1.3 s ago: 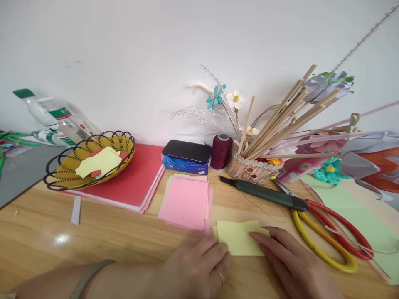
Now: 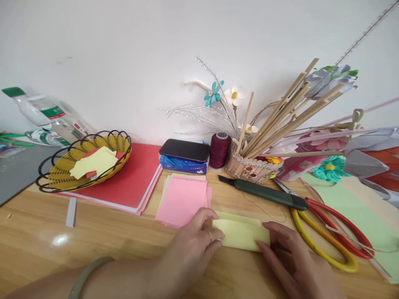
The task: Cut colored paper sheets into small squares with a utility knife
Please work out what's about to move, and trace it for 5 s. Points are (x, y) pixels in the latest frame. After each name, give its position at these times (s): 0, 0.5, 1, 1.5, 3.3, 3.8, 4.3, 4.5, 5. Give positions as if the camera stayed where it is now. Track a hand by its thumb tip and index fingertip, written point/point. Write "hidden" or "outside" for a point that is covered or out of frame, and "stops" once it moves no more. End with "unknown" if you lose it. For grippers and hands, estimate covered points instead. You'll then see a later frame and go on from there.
left hand: (213, 236)/(223, 243) (212, 235)/(225, 242) (220, 242)/(230, 249) (219, 247)/(224, 243) (212, 254)/(221, 239) stops
right hand: (264, 242)/(264, 225) (265, 243)/(257, 240) (266, 249)/(254, 237) (267, 250)/(252, 236) unknown

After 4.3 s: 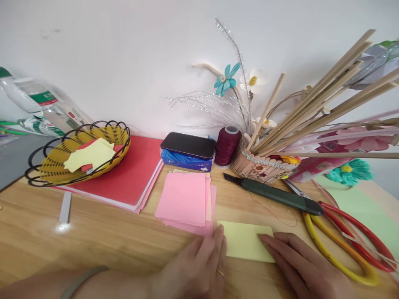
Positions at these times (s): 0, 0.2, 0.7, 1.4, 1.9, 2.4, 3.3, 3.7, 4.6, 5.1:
yellow paper sheet: (246, 241) (246, 241) (245, 241) (245, 241) (244, 242) (244, 241) (245, 237) (245, 234) (247, 236) (254, 234)
left hand: (214, 258)/(225, 241) (216, 258)/(225, 243) (214, 260)/(225, 245) (222, 258)/(225, 242) (228, 260)/(224, 243) (226, 258)/(223, 242) (215, 258)/(225, 239) (219, 252)/(225, 240) (222, 256)/(229, 246) (219, 256)/(227, 245)
right hand: (274, 254)/(256, 240) (276, 254)/(257, 240) (276, 254)/(257, 240) (270, 255)/(257, 239) (271, 258)/(258, 239) (273, 261)/(257, 238) (275, 255)/(260, 231) (276, 247)/(260, 224) (272, 282)/(263, 226) outside/(234, 257)

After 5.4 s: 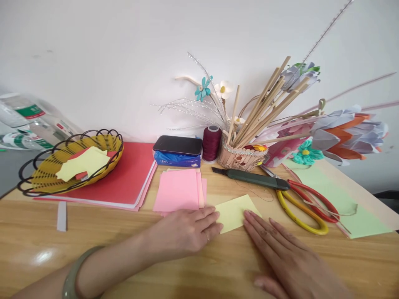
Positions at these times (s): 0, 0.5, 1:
left hand: (213, 233)/(220, 224) (235, 237)/(242, 224) (221, 248)/(229, 231)
right hand: (251, 273)/(246, 223) (258, 267)/(255, 220) (258, 264)/(254, 222)

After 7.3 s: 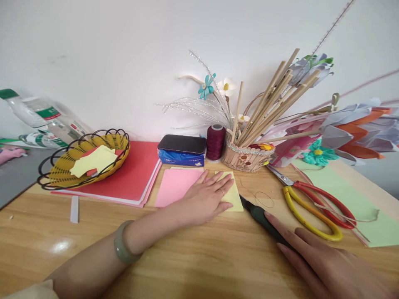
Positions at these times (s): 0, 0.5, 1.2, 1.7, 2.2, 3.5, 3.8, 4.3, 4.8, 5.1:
yellow paper sheet: (232, 194) (232, 194) (232, 193) (232, 193) (232, 198) (71, 146) (80, 160) stops
dark green utility knife: (268, 224) (266, 218) (262, 208) (258, 198) (263, 194) (260, 200) (256, 196) (255, 191) (256, 193) (277, 209)
pink paper sheet: (175, 185) (175, 185) (175, 185) (175, 185) (175, 185) (175, 185) (175, 185) (184, 189) (198, 185) (229, 215)
right hand: (285, 247)/(268, 214) (279, 234)/(263, 204) (275, 219)/(260, 196) (270, 209)/(256, 188) (275, 205)/(260, 186) (272, 211)/(267, 197) (269, 210)/(266, 195) (270, 210)/(266, 191) (264, 219)/(257, 195) (259, 243)/(239, 227)

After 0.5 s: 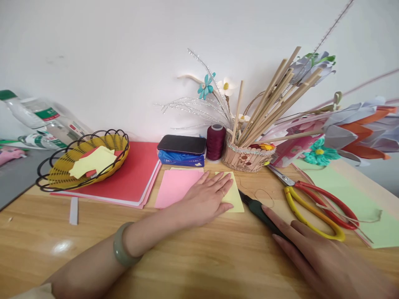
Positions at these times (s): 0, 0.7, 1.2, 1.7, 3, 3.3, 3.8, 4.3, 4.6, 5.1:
yellow paper sheet: (233, 194) (233, 194) (233, 194) (233, 199) (69, 147) (77, 161) stops
dark green utility knife: (267, 219) (263, 209) (259, 199) (264, 194) (261, 200) (257, 197) (256, 192) (257, 194) (279, 210) (279, 210)
pink paper sheet: (176, 186) (176, 186) (176, 186) (176, 186) (176, 186) (176, 186) (184, 190) (198, 186) (230, 217) (232, 217)
right hand: (280, 235)/(264, 205) (276, 220)/(261, 197) (271, 210)/(257, 188) (277, 206)/(261, 186) (273, 212)/(268, 197) (270, 211)/(267, 196) (272, 211)/(267, 191) (265, 220)/(258, 196) (260, 245)/(240, 228) (259, 246)/(250, 247)

